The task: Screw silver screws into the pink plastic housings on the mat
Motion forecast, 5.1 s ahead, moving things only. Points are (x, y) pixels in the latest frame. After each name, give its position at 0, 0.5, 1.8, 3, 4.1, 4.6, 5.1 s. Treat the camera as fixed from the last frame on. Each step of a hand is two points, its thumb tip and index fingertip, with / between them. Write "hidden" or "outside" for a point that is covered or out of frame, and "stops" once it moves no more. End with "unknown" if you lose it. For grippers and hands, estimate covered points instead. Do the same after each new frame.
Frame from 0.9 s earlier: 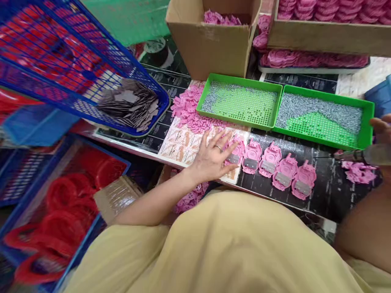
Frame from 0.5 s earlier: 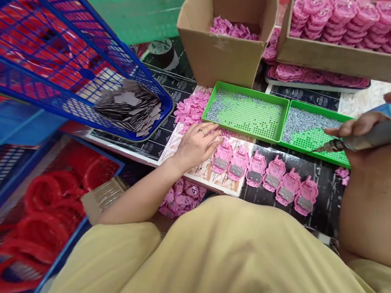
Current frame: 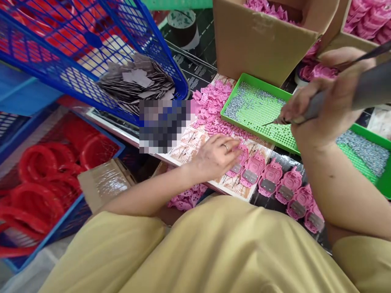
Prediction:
gray electric screwdriver: (345, 94) (309, 90) hidden (286, 139) (302, 84) (318, 156) (305, 170)
left hand: (240, 158)/(240, 150) (243, 169)/(244, 152) (242, 154)/(242, 146) (244, 171)/(250, 155) (244, 173)/(253, 153) (247, 162)/(248, 154) (255, 157)/(248, 153)
right hand: (356, 64)/(324, 60) (285, 78)/(281, 79) unknown

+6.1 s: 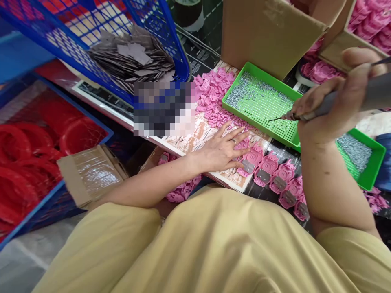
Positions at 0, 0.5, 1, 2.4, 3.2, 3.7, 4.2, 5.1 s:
gray electric screwdriver: (348, 98) (335, 86) (338, 144) (340, 91) (340, 150) (361, 100) (356, 100) (372, 170)
left hand: (242, 164)/(251, 150) (257, 168)/(262, 153) (257, 165)/(261, 153) (257, 164)/(263, 155) (255, 162)/(260, 157) (262, 171)/(271, 160) (268, 177)/(274, 162) (268, 176)/(275, 161)
right hand: (370, 70)/(343, 62) (317, 73)/(310, 74) (359, 134)/(339, 110) (339, 71)/(327, 67) (308, 139)/(305, 130) (355, 79)/(339, 76) (354, 80)/(339, 73) (340, 157)/(339, 142)

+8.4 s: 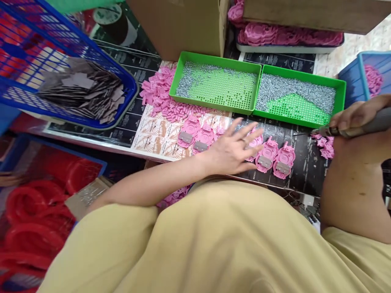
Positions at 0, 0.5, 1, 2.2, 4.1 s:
gray electric screwdriver: hidden hidden (297, 60) (260, 76) (265, 71)
pink plastic housing: (253, 145) (239, 138) stops
left hand: (254, 169)/(262, 149) (277, 173)/(290, 158) (270, 166)/(282, 148) (241, 147)/(243, 132) (241, 147)/(243, 132)

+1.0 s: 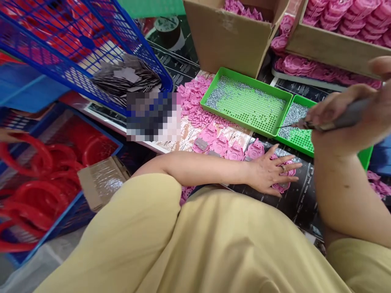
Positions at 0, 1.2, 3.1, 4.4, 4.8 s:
gray electric screwdriver: (345, 116) (305, 123) (313, 122) (316, 88) (327, 87)
left hand: (280, 194)/(296, 179) (255, 167)/(260, 152) stops
right hand: outside/(364, 71) (310, 111)/(302, 95) (320, 115)/(310, 99) (297, 78)/(295, 81) (294, 84)/(296, 85)

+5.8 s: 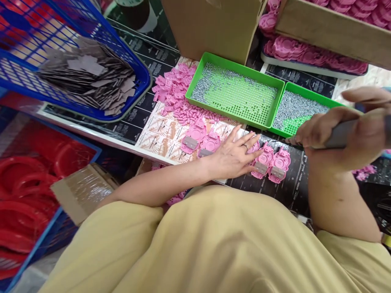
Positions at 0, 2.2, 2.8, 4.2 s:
gray electric screwdriver: hidden (352, 74) (353, 143) (343, 79)
left hand: (255, 167)/(262, 150) (261, 182)/(270, 157) stops

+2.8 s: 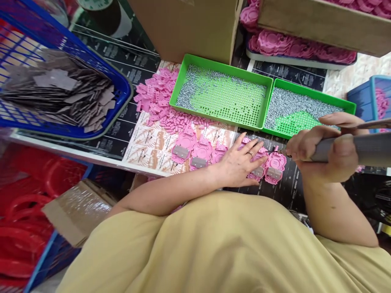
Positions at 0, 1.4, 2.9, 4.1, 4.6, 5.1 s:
gray electric screwdriver: (348, 150) (335, 101) (365, 162) (327, 68) (353, 115) (376, 156)
left hand: (259, 182)/(266, 157) (259, 185)/(265, 157) (272, 188)/(283, 163) (273, 186)/(283, 162) (272, 184)/(281, 162) (271, 183)/(281, 162)
right hand: (333, 141)/(324, 123) (284, 89)/(282, 72) (341, 155)/(343, 144) (281, 64)/(276, 64) unknown

